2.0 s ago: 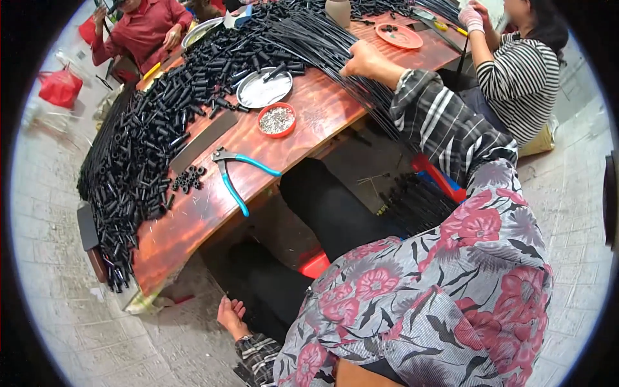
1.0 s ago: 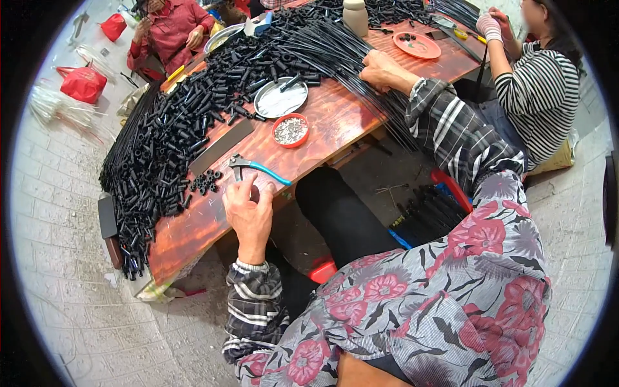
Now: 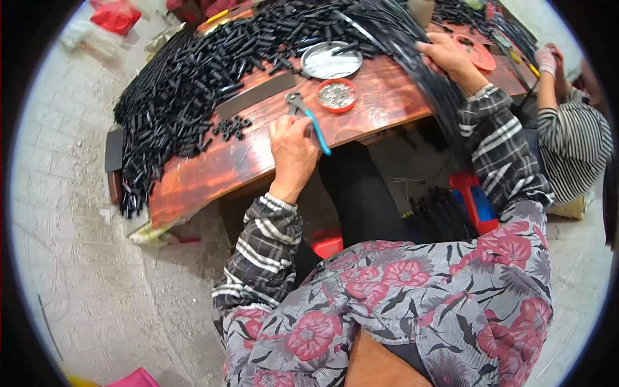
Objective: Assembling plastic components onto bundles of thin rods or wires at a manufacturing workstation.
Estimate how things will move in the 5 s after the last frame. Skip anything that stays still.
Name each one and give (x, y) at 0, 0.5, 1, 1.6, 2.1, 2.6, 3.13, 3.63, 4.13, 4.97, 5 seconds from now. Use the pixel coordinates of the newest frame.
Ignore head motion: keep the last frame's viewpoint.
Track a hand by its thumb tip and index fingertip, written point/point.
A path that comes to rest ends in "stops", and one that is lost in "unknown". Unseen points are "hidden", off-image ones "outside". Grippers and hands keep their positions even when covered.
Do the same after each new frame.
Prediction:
blue-handled pliers: (306, 118) (317, 93) stops
small bunch of black umbrella ribs: hidden (437, 15) (383, 10) (236, 63) (205, 119) (193, 147) (195, 169) (218, 146) (202, 182) (135, 224) (135, 223)
left hand: (307, 143)/(316, 131) (284, 159)/(285, 143) (270, 172)/(273, 158) (324, 142)/(331, 131) (207, 107)/(208, 88) (208, 139)/(211, 112) (199, 155)/(205, 122) (220, 133)/(224, 94) (203, 164)/(211, 126) (141, 230)/(140, 198) (142, 228)/(141, 198)
right hand: (418, 48)/(426, 59) outside outside/(371, 0) (283, 79)/(304, 82) (277, 137)/(283, 141) (259, 150)/(267, 156) (251, 133)/(266, 140) (280, 167)/(280, 166) (263, 143)/(271, 151) (396, 71)/(397, 70) (397, 70)/(399, 70)

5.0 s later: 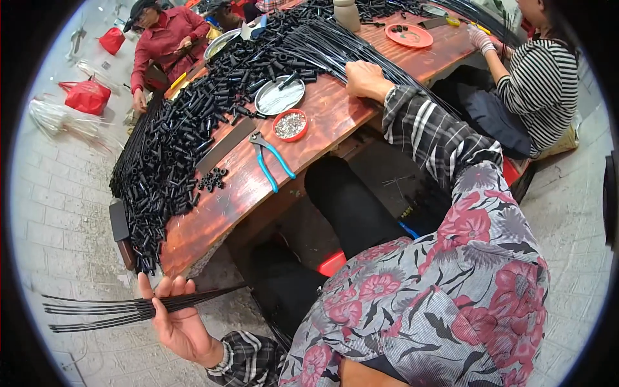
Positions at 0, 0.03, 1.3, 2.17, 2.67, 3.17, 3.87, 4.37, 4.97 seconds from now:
small bunch of black umbrella ribs: (150, 308) (150, 307) (153, 264) (185, 210) (204, 188) (215, 133) (241, 179) (241, 189) (237, 173)
left hand: (156, 312)/(149, 283) (158, 310)/(150, 283) (168, 263)/(171, 234) (192, 203)/(196, 178) (205, 172)/(207, 149) (179, 78)/(195, 62) (227, 200)/(230, 191) (203, 165)/(201, 136) (216, 152)/(224, 138)
right hand: (358, 88)/(360, 86) (359, 87)/(361, 85) (314, 40)/(314, 42) (252, 227)/(250, 236) (268, 219)/(257, 227) (229, 162)/(235, 163) (299, 221)/(298, 217) (310, 219)/(307, 216) (336, 208)/(333, 201)

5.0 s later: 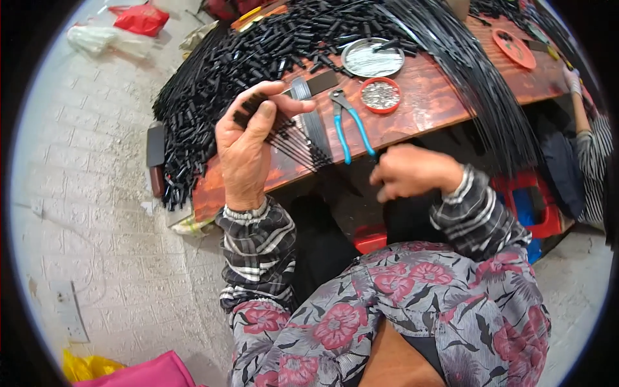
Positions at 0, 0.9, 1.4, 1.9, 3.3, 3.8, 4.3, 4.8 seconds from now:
small bunch of black umbrella ribs: (295, 140) (298, 137) (295, 138) (294, 145) (300, 147) (305, 146) (306, 144) (309, 144)
thin silver wire: hidden hidden (366, 39) (287, 82) (286, 65) (292, 69) (282, 72) (283, 75)
left hand: (275, 109)/(289, 93) (282, 103)/(295, 92) (282, 98)/(296, 85) (277, 102)/(292, 91) (294, 98)/(306, 79) (303, 102)/(311, 80) (305, 102)/(314, 89) (309, 101)/(319, 93)
right hand: (387, 202)/(387, 192) (387, 64)/(386, 63) (378, 41)/(378, 41) (331, 76)/(304, 75) (324, 70)/(315, 70) (310, 45)/(301, 49) (308, 55)/(301, 57) (303, 44)/(290, 45)

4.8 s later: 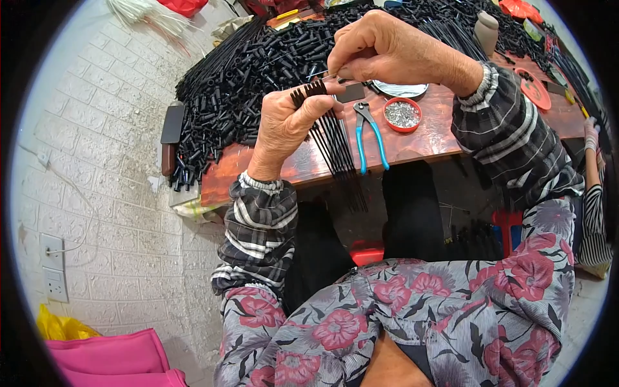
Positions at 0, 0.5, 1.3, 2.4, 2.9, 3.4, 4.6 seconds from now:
small bunch of black umbrella ribs: (332, 141) (335, 139) (340, 139) (336, 185) (333, 184) (338, 184) hidden
thin silver wire: (323, 74) (326, 77) (319, 77) (295, 243) (307, 212) (265, 153) hidden
left hand: (339, 102)/(347, 98) (342, 97)/(348, 95) (335, 86)/(345, 84) (349, 134)/(347, 111) (346, 138)/(340, 115) (353, 139)/(349, 117) unknown
right hand: (345, 50)/(334, 49) (342, 58)/(341, 62) (384, 104)/(381, 105) (331, 209)/(330, 196) (381, 131)/(376, 124) (358, 93)/(359, 89) (364, 98)/(339, 98)

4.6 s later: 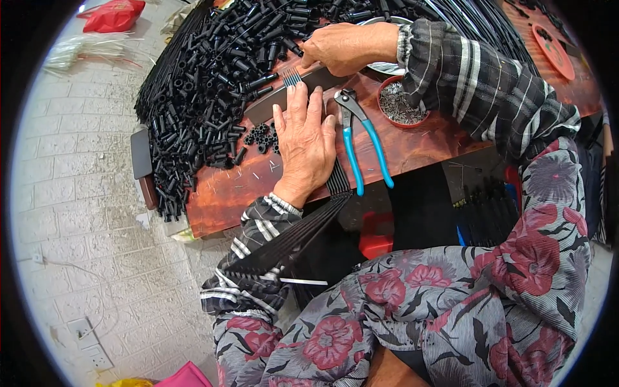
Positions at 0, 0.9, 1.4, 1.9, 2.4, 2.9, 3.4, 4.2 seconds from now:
right hand: (341, 69)/(311, 74) (329, 66)/(305, 75) (332, 65)/(308, 73) (321, 77)/(312, 76) (329, 68)/(309, 74) (326, 68)/(295, 77) (331, 66)/(298, 71) (333, 67)/(324, 68)

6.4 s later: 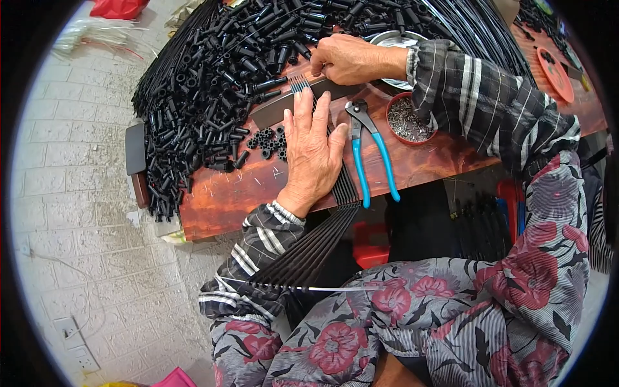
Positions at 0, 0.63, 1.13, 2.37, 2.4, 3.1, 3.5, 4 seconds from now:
thin silver wire: (300, 287) (306, 275) hidden hidden hidden (298, 236) (290, 257) (278, 254)
right hand: (338, 77)/(323, 79) (338, 79)/(329, 78) (337, 79)/(333, 78) (339, 74)/(339, 73) (341, 75)/(343, 74) (415, 66)/(411, 58) (411, 60)/(412, 57) (390, 56)/(391, 55)

